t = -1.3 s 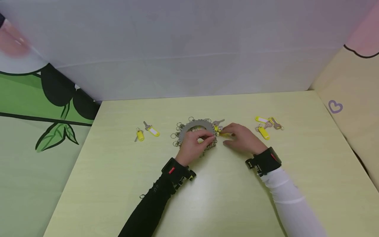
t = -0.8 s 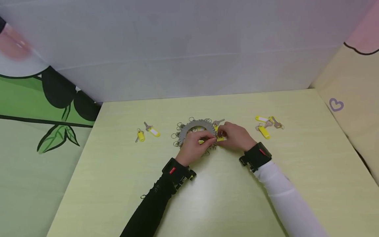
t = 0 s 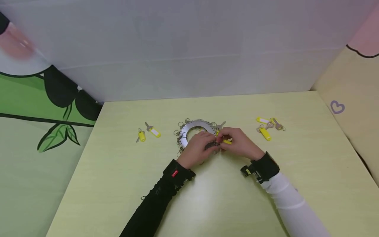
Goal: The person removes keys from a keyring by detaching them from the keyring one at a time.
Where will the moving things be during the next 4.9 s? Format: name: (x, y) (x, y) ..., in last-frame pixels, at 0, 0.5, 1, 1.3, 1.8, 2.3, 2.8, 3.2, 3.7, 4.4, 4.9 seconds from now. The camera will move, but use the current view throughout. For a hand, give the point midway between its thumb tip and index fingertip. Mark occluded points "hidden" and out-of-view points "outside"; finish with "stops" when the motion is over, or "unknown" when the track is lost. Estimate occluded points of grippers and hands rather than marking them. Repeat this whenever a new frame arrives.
key with yellow white-labeled tag: (226, 141) (226, 136) (219, 141) (218, 142) (216, 143) stops
key with yellow tag: (219, 128) (217, 144) hidden hidden hidden hidden hidden hidden hidden hidden hidden
left hand: (214, 145) (210, 141) (209, 142) (210, 138) (208, 135) (208, 135) (209, 138) stops
right hand: (213, 143) (212, 139) (210, 136) stops

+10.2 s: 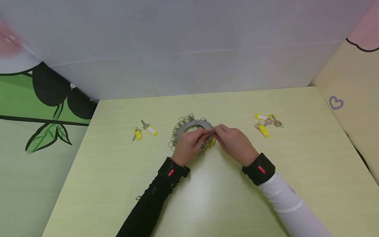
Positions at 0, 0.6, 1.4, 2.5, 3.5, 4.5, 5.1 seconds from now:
key with yellow white-labeled tag: (212, 140) (212, 141) (213, 140) (214, 139) (216, 138) (243, 123) (244, 126)
left hand: (204, 134) (204, 135) (204, 134) (204, 135) (204, 135) (204, 143) (201, 139)
right hand: (207, 135) (205, 132) (205, 129) (204, 133) (208, 131) (240, 126) (206, 146)

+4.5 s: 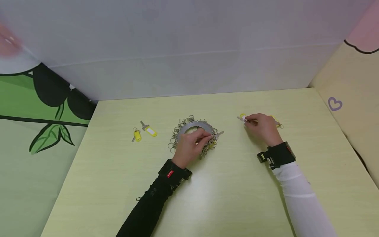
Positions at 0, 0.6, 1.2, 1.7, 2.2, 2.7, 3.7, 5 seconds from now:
key with yellow tag: (216, 137) (213, 142) (213, 144) (210, 144) (213, 149) (222, 143) (218, 135) (221, 132)
left hand: (206, 138) (203, 134) (201, 132) (200, 131) (200, 131) (200, 131) (209, 139) (207, 134)
right hand: (239, 121) (207, 141) (212, 134) (208, 139) (206, 149) (212, 149) (209, 137) (207, 132)

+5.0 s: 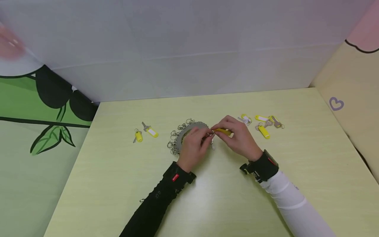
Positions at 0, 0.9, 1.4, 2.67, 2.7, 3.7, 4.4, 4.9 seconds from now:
key with yellow tag: (222, 132) (215, 138) (215, 140) stops

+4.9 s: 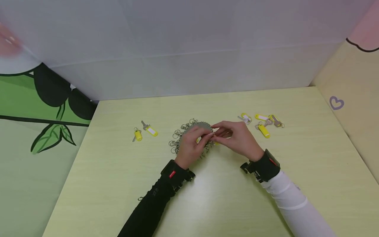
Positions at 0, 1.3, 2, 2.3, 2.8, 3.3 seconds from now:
key with yellow tag: (215, 141) (215, 139) (218, 139) (219, 140) (222, 146) (220, 139)

